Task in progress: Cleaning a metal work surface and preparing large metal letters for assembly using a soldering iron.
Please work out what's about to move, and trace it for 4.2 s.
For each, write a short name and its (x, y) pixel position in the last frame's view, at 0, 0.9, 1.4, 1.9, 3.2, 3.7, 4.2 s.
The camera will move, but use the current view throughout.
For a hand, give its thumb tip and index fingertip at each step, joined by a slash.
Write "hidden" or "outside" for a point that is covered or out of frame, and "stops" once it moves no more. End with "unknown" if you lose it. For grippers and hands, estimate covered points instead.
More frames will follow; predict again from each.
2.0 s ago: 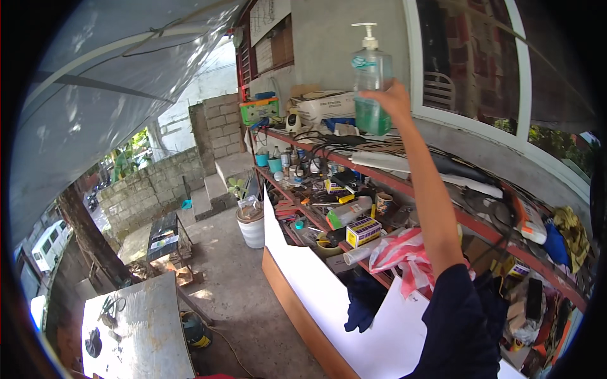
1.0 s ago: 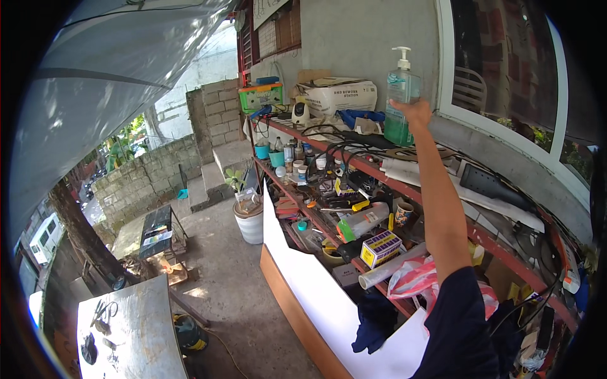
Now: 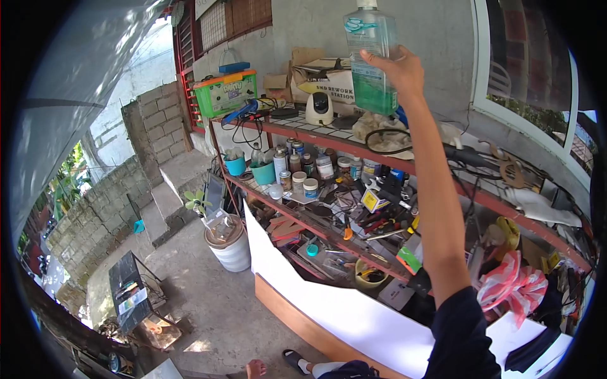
clear pump bottle of green liquid: (372, 59) (298, 87) (316, 89) hidden hidden hidden hidden
left hand: (257, 364)/(259, 363) (213, 314)/(216, 315) (196, 272)/(196, 272) (205, 313)/(205, 318) (159, 328)/(163, 331) (177, 297)/(178, 296) (193, 300)/(196, 299)
right hand: (363, 58)/(388, 57) (287, 83)/(316, 85) (310, 87)/(331, 79) (217, 143)/(228, 134) (117, 266)/(117, 268) (120, 271)/(119, 272) (132, 287)/(131, 290)

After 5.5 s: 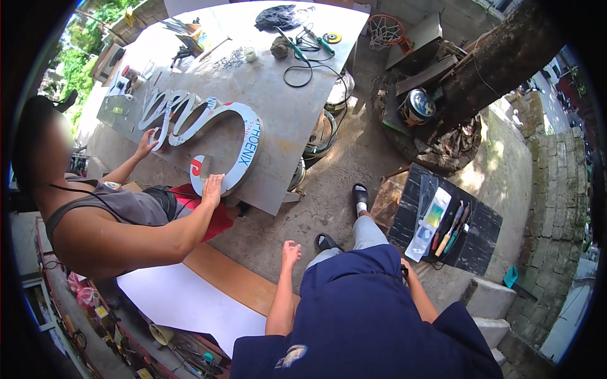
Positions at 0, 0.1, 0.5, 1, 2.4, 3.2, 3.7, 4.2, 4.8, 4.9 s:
green-handled soldering iron: (294, 47) (294, 47) (294, 47) (294, 47) (294, 47) (291, 49) (286, 49) (272, 37) (276, 33) (276, 33)
left hand: (300, 245)/(296, 242) (299, 244)/(294, 242) (316, 234)/(306, 236) (323, 169)/(321, 174) (303, 59)/(302, 60) (304, 59)/(299, 64) (300, 59)/(295, 64) (292, 44)/(288, 51) (301, 36)/(299, 44) (301, 37)/(298, 45)
right hand: (392, 263)/(395, 264) (396, 247)/(398, 248) (421, 169)/(423, 178) (416, 162)/(415, 166) (397, 71)/(402, 75) (414, 76)/(419, 81) (399, 63)/(404, 66) (328, 58)/(328, 59) (282, 51)/(274, 50) (282, 52)/(275, 50)

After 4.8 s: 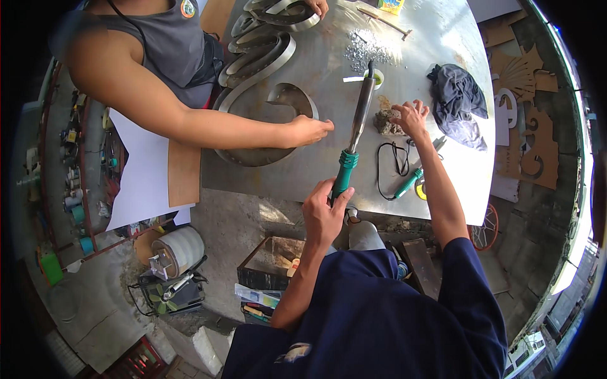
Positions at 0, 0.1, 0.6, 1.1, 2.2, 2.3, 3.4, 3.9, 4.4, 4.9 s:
green-handled soldering iron with bundled cord: (418, 171) (418, 171) (418, 171) (418, 171) (420, 169) (420, 169) (421, 189) (489, 185) (526, 125) (475, 167)
small rough stone block: (390, 122) (389, 123) (376, 133) (368, 136) stops
left hand: (352, 189)/(342, 184) (350, 190)/(339, 184) (351, 192)/(341, 185) (341, 176)/(331, 172) (345, 168)/(335, 159) (345, 168)/(335, 159) (348, 170)/(341, 161) (346, 168)/(339, 161) (343, 167)/(336, 159) (342, 166)/(334, 158)
right hand: (393, 121)/(395, 109) (390, 122)/(394, 111) (369, 129)/(380, 124) (350, 191)/(355, 179) (394, 190)/(396, 186) (395, 189)/(397, 185) (417, 204)/(419, 199) (468, 207)/(471, 200) (513, 153)/(513, 148) (465, 184)/(463, 180)

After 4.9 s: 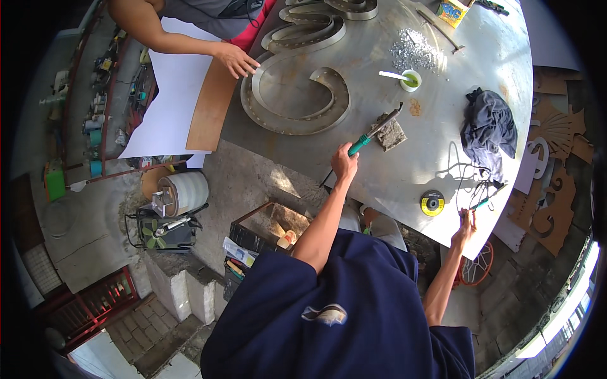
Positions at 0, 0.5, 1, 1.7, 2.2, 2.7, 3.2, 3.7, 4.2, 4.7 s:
left hand: (357, 155)/(352, 144) (358, 156)/(354, 149) (361, 158)/(355, 148) (330, 144)/(317, 139) (317, 132)/(304, 114) (318, 133)/(305, 115) (318, 133)/(306, 115) (312, 132)/(313, 121) (304, 130)/(295, 111) (282, 91)/(269, 78)
right hand: (470, 213)/(470, 209) (459, 214)/(464, 212) (454, 218)/(465, 211) (446, 230)/(463, 226) (416, 256)/(435, 258) (393, 258)/(411, 262) (384, 261)/(399, 264) (387, 260)/(403, 262) (386, 257)/(401, 258) (380, 264)/(394, 266)

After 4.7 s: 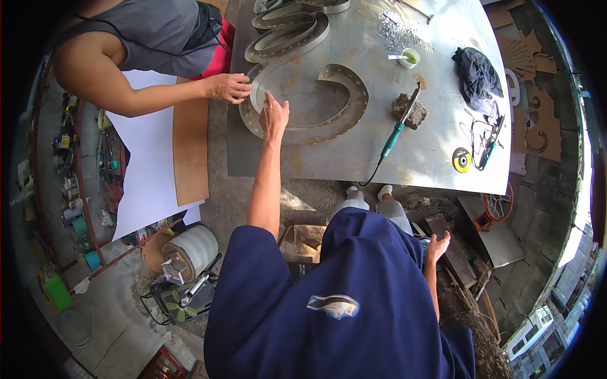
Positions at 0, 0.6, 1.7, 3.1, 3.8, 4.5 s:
left hand: (288, 102)/(268, 92) (272, 90)/(250, 82) (329, 122)/(326, 117) (324, 142)/(323, 138) (319, 132)/(319, 132) (326, 143)/(325, 142)
right hand: (436, 235)/(448, 230) (433, 241)/(444, 236) (430, 240)/(432, 238) (426, 243)/(433, 239) (429, 239)/(432, 235) (426, 242)/(427, 238)

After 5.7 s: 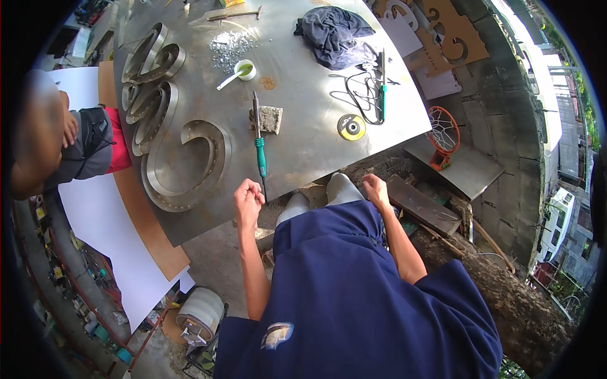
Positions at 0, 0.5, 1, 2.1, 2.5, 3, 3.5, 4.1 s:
yellow and black flap disc: (352, 127) (345, 133) (349, 140) (323, 176) (300, 184) (268, 186) (311, 185) (333, 147)
left hand: (254, 190)/(256, 193) (303, 226)/(299, 224) (320, 197)/(314, 195) (321, 170)/(320, 167) (298, 183)/(293, 178) (265, 189)/(265, 180) (305, 184)/(305, 172) (318, 170)/(322, 162)
right hand: (365, 182)/(364, 179) (348, 131)/(336, 116) (346, 134)/(344, 128) (342, 160)/(337, 152) (318, 178)/(319, 177) (314, 190)/(313, 187) (331, 193)/(315, 189) (363, 136)/(327, 150)

